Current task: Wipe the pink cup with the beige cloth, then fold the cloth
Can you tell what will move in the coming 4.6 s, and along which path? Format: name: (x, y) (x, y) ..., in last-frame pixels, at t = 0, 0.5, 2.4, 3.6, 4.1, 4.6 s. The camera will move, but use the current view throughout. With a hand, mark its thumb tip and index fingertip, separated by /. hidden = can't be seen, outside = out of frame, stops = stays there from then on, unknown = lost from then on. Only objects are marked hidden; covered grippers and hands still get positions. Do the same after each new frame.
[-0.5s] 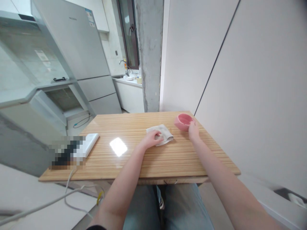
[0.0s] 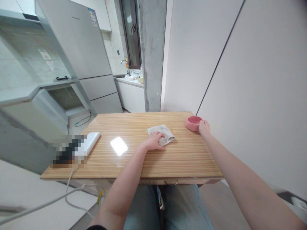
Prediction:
beige cloth: (162, 134) (163, 136) (157, 130) (154, 134) (157, 133) (198, 142)
left hand: (164, 148)/(164, 139) (158, 131)/(157, 132) (142, 132)/(141, 129) (164, 135)/(167, 133) (148, 123)/(150, 127) (158, 132)/(158, 136)
right hand: (201, 121)/(199, 121) (200, 118)/(201, 116) (175, 132)/(175, 126) (164, 138)/(162, 137) (153, 143)/(152, 137) (197, 145)/(202, 145)

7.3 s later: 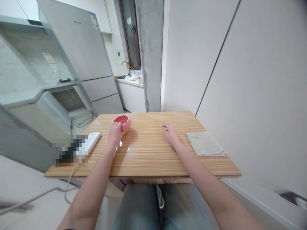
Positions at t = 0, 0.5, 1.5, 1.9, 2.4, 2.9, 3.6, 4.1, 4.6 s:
pink cup: (122, 123) (113, 127) (113, 128) (113, 128) (113, 128) (113, 128) (115, 125) (146, 126) (158, 129)
beige cloth: (205, 144) (205, 144) (110, 151) (102, 151) stops
left hand: (127, 130)/(124, 128) (118, 132)/(115, 129) (123, 149)/(125, 142) (130, 138)/(132, 135) (160, 131)/(163, 129) (160, 132)/(163, 129) (122, 125)/(117, 123) (150, 131)/(148, 133) (163, 136)/(163, 135)
right hand: (164, 128)/(162, 128) (169, 129)/(168, 127) (162, 136)/(160, 137) (162, 127)/(162, 132) (160, 130)/(158, 129) (160, 131)/(158, 131) (161, 128)/(158, 129) (162, 125)/(162, 123) (161, 126)/(161, 123)

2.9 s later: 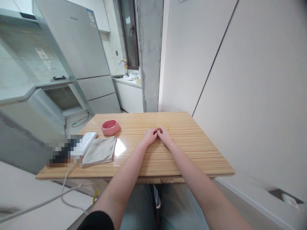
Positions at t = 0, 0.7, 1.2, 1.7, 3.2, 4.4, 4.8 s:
pink cup: (110, 127) (112, 125) (143, 126) (155, 129) hidden (147, 119) (149, 122)
beige cloth: (100, 151) (100, 151) (100, 151) (100, 151) (158, 130) (154, 120) (158, 123)
left hand: (158, 133)/(161, 129) (119, 125)/(114, 122) (148, 132)/(145, 133) (161, 136)/(160, 135) (154, 123)/(152, 119) (147, 124)/(144, 120) (152, 126)/(145, 119)
right hand: (157, 131)/(155, 131) (158, 128)/(155, 129) (160, 125)/(159, 124) (159, 126)/(159, 123) (159, 129)/(157, 128) (150, 130)/(148, 128) (153, 129)/(149, 125)

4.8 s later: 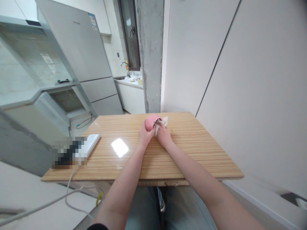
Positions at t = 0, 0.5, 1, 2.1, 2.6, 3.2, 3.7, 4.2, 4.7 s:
right hand: (155, 130)/(152, 126) (153, 134)/(149, 129) (155, 131)/(153, 129) (156, 133)/(154, 130) (157, 134)/(156, 131) (157, 132)/(154, 129) (157, 134)/(155, 132) (157, 132)/(154, 133) (157, 132)/(154, 130)

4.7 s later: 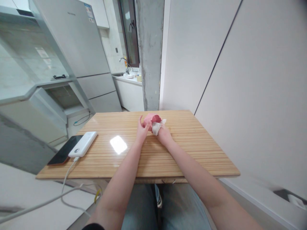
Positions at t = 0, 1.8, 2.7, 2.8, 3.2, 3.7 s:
right hand: (155, 131)/(152, 128) (155, 133)/(153, 130) (156, 132)/(154, 132) (155, 132)/(153, 132) (155, 131)/(154, 132) (155, 133)/(154, 134)

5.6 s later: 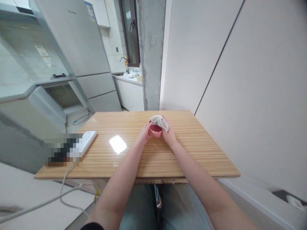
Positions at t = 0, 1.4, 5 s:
beige cloth: (160, 122) (162, 122) (165, 125)
right hand: (161, 126)/(159, 118) (162, 126)/(160, 120) (165, 120)/(161, 122)

